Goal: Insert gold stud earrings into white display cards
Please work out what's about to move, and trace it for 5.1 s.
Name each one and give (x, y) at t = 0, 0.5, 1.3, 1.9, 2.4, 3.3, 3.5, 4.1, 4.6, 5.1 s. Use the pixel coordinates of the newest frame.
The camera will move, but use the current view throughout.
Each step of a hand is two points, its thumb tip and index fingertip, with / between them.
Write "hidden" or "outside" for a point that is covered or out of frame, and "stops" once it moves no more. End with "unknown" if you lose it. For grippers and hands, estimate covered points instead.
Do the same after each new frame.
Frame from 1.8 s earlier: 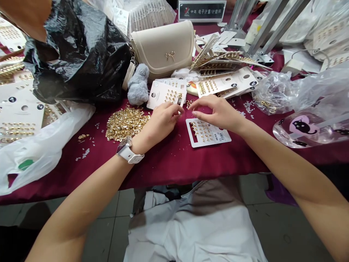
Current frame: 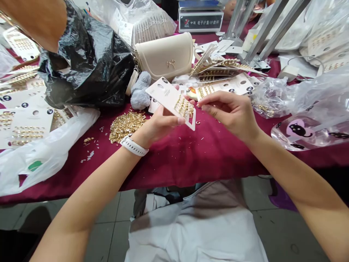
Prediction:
white earring display card: (172, 101) (172, 101) (177, 104) (183, 110) (178, 105) (153, 86) (155, 87) (163, 93) (172, 100) (173, 100)
small gold earring: (198, 106) (195, 112) (194, 114) (198, 122) hidden hidden hidden hidden hidden hidden
small gold earring: hidden hidden hidden hidden hidden hidden hidden hidden (196, 102) (192, 115)
left hand: (184, 112)/(181, 87) (186, 125)/(181, 83) (194, 126)/(193, 87) (194, 124)/(195, 105) (186, 113)/(192, 99) (164, 89)/(165, 71) (167, 92)/(169, 78) (176, 105)/(174, 80) (186, 119)/(181, 82) (190, 121)/(183, 79)
right hand: (201, 108)/(197, 107) (198, 115)/(193, 114) (198, 113)/(194, 117) (201, 120)/(196, 122) (201, 121)/(194, 111) (179, 127)/(175, 122) (177, 127)/(175, 124) (183, 126)/(181, 127) (198, 106)/(198, 103) (196, 115)/(191, 116)

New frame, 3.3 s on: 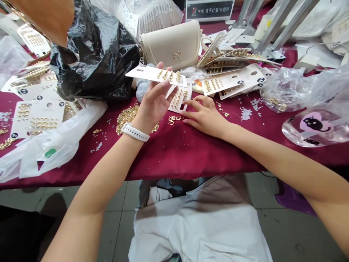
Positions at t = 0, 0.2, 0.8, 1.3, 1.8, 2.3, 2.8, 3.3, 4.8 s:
white earring display card: (158, 76) (160, 78) (169, 84) (177, 91) (178, 91) (180, 94) (182, 95) (179, 92) (176, 87)
small gold earring: hidden hidden hidden (202, 93) (197, 107) (198, 107) (196, 108) hidden hidden
left hand: (170, 79)/(171, 61) (172, 82)/(175, 68) (182, 96)/(180, 71) (191, 110)/(187, 73) (195, 112)/(188, 69) (195, 110)/(193, 84) (196, 109)/(193, 89) (193, 103)/(194, 86) (196, 104)/(178, 73)
right hand: (184, 120)/(179, 116) (182, 120)/(180, 117) (188, 119)/(186, 120) (204, 97)/(204, 95) (201, 106)/(197, 107) (204, 107)/(198, 112) (204, 110)/(195, 116) (207, 105)/(194, 99) (204, 105)/(194, 92)

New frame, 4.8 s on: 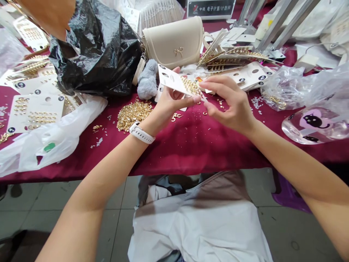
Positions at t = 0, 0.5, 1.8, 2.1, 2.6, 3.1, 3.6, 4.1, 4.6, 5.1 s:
white earring display card: (179, 82) (178, 80) (210, 73) (210, 76) (213, 79) (223, 116) (219, 129) stops
left hand: (200, 99)/(181, 68) (198, 101)/(176, 56) (196, 98)/(198, 98) (194, 97)/(196, 102) (188, 96)/(196, 99) (201, 117)/(204, 122) (196, 131)/(200, 135) (202, 133)/(201, 138) (201, 133)/(203, 134) (197, 133)/(205, 128)
right hand: (207, 100)/(197, 87) (201, 102)/(193, 92) (196, 106)/(197, 102) (196, 107)/(196, 103) (213, 106)/(213, 108) (229, 112)/(230, 113) (229, 106)/(228, 109) (213, 108)/(210, 108) (213, 111)/(211, 113) (210, 113)/(209, 116)

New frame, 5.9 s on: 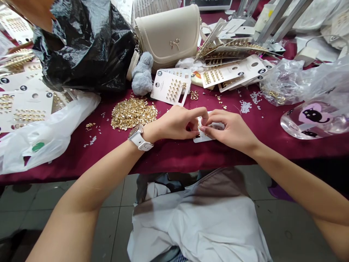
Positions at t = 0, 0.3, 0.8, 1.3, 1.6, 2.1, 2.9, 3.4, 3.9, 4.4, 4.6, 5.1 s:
left hand: (194, 130)/(203, 125) (195, 131)/(198, 131) (193, 131)/(192, 135) stops

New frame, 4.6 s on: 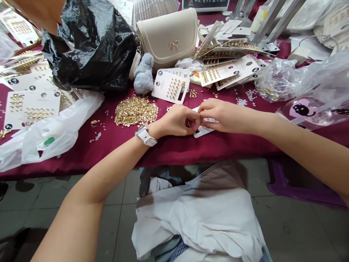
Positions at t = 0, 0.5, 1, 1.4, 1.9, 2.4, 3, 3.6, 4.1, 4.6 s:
left hand: (190, 127)/(192, 132) (190, 128)/(191, 132) (190, 128)/(192, 133) (190, 128)/(193, 133) (194, 128)/(194, 130) (240, 157)/(223, 160) (215, 197)/(212, 214) (188, 139)/(210, 165) (198, 127)/(197, 128) (197, 127)/(196, 131)
right hand: (200, 123)/(198, 126) (201, 123)/(201, 128) (201, 123)/(201, 128) (200, 124)/(203, 128) (205, 116)/(205, 119) (263, 200)/(249, 199) (217, 203)/(216, 201) (211, 175)/(197, 161) (206, 122)/(204, 124) (202, 123)/(201, 128)

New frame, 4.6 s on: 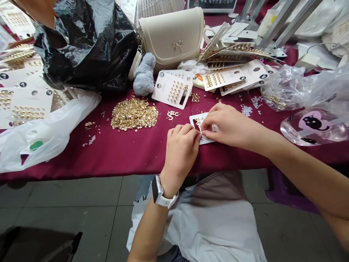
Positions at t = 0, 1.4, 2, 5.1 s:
right hand: (204, 130)/(203, 135) outside (226, 111)/(223, 108) unknown

